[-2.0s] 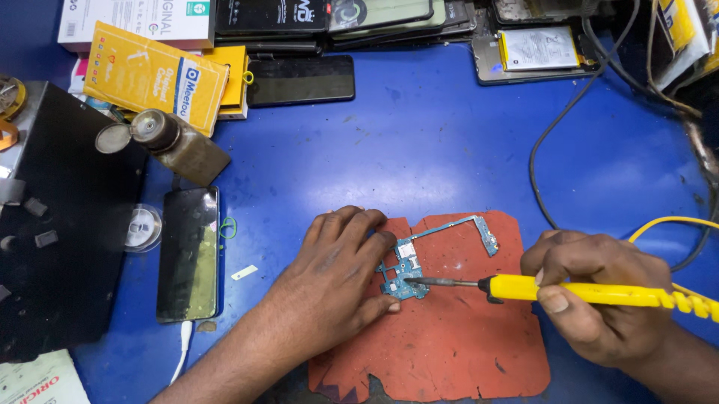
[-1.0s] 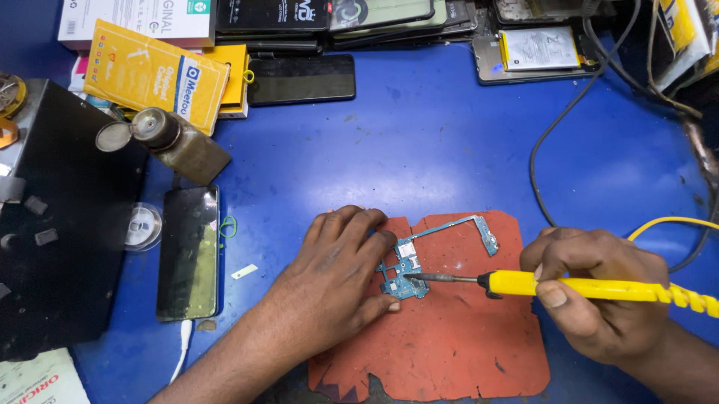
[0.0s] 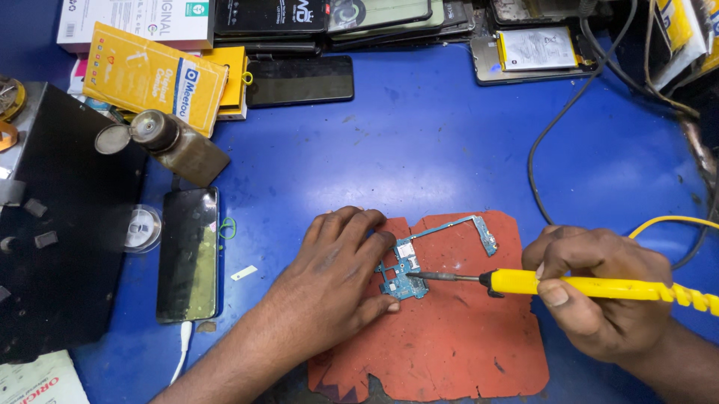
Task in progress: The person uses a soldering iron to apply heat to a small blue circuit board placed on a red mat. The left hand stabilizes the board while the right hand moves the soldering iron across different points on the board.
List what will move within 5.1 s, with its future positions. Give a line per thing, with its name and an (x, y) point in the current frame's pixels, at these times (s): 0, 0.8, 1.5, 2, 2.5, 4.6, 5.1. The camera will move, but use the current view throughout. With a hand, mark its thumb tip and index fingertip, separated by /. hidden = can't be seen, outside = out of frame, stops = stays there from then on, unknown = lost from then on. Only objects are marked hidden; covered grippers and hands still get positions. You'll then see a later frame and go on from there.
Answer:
yellow soldering iron: (528, 282) (529, 285) (529, 283) (526, 283) (527, 282) (519, 268) (544, 267)
left hand: (396, 312)/(389, 246) (396, 313)/(387, 243) (397, 313)/(388, 245) (397, 314)/(389, 246) (397, 312)/(389, 243) outside outside
right hand: (547, 275)/(554, 267) (548, 280)/(554, 269) (548, 279)/(551, 267) (546, 281)/(551, 268) (544, 277)/(551, 268) (534, 260)/(545, 246) (560, 270)/(571, 272)

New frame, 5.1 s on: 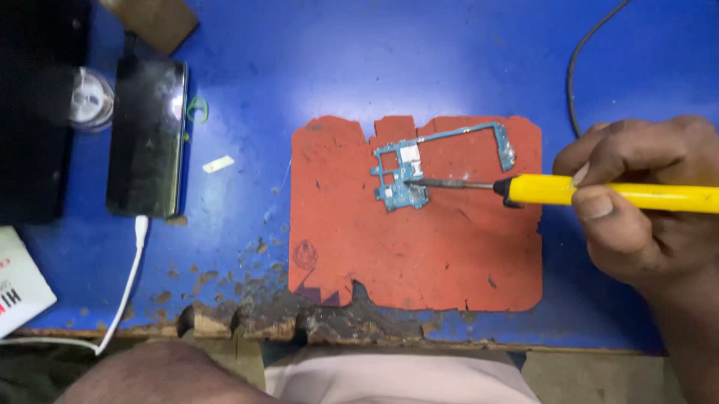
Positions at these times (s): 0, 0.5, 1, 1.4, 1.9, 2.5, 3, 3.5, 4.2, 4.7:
yellow soldering iron: (557, 190) (565, 201) (541, 210) (550, 210) (551, 208) (537, 207) (533, 205) stops
small blue circuit board: (407, 175) (407, 175) (402, 189) stops
left hand: outside/(414, 380) (386, 161)/(395, 124) (387, 234)/(397, 156) (389, 238)/(400, 154) (388, 232)/(401, 155) stops
right hand: (578, 192)/(585, 198) (599, 195)/(603, 186) (567, 205)/(570, 196) (581, 203)/(584, 197) (578, 197)/(579, 195) (562, 200)/(564, 196) (555, 200)/(557, 197) (543, 203)/(546, 198) (544, 203)/(545, 198) (552, 201)/(554, 196)

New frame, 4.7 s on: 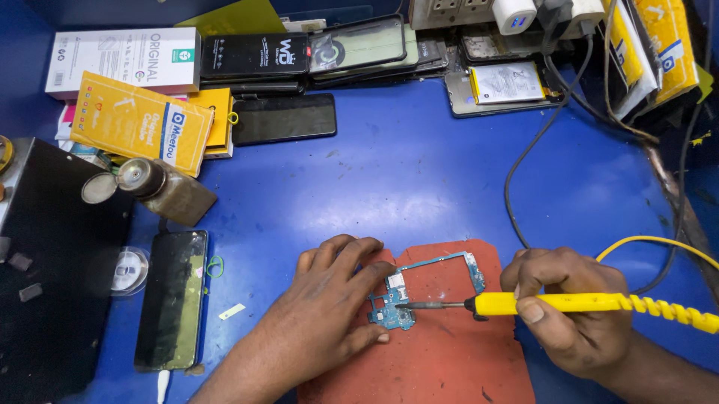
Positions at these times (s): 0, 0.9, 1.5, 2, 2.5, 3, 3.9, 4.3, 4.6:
yellow soldering iron: (509, 304) (510, 307) (513, 307) (520, 303) (519, 303) (525, 306) (609, 299) (565, 298) (568, 302)
small blue circuit board: (395, 300) (395, 299) (394, 300) (395, 300) (395, 300) (396, 300) (396, 268) (406, 324) (407, 312)
left hand: (384, 340)/(390, 268) (383, 341)/(392, 267) (384, 343)/(393, 266) (383, 342)/(389, 267) (385, 342)/(390, 268) (384, 341)/(390, 267) (373, 291)/(382, 270) (387, 334)/(381, 281) (391, 351)/(382, 284)
right hand: (527, 298)/(529, 293) (529, 300)/(530, 294) (531, 300)/(533, 295) (539, 295)/(542, 292) (538, 296)/(542, 290) (541, 298)/(545, 296) (643, 303)/(631, 281) (591, 289)/(596, 278) (591, 296)/(596, 283)

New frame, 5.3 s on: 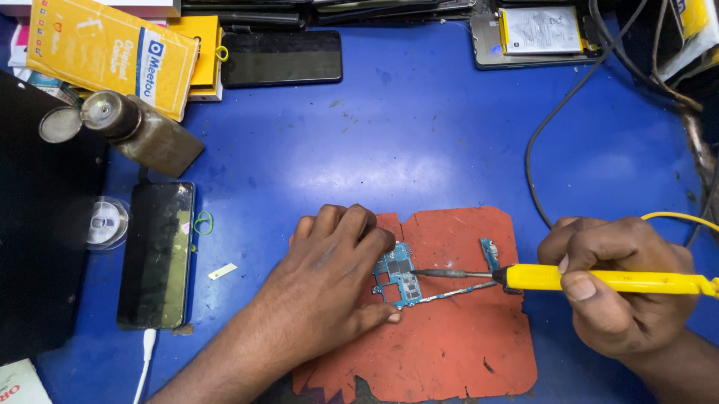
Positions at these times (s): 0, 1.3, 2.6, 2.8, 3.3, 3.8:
yellow soldering iron: (549, 277) (546, 286) (551, 290) stops
right hand: (573, 267)/(578, 260) (572, 277)/(575, 268) (576, 280)/(578, 273) stops

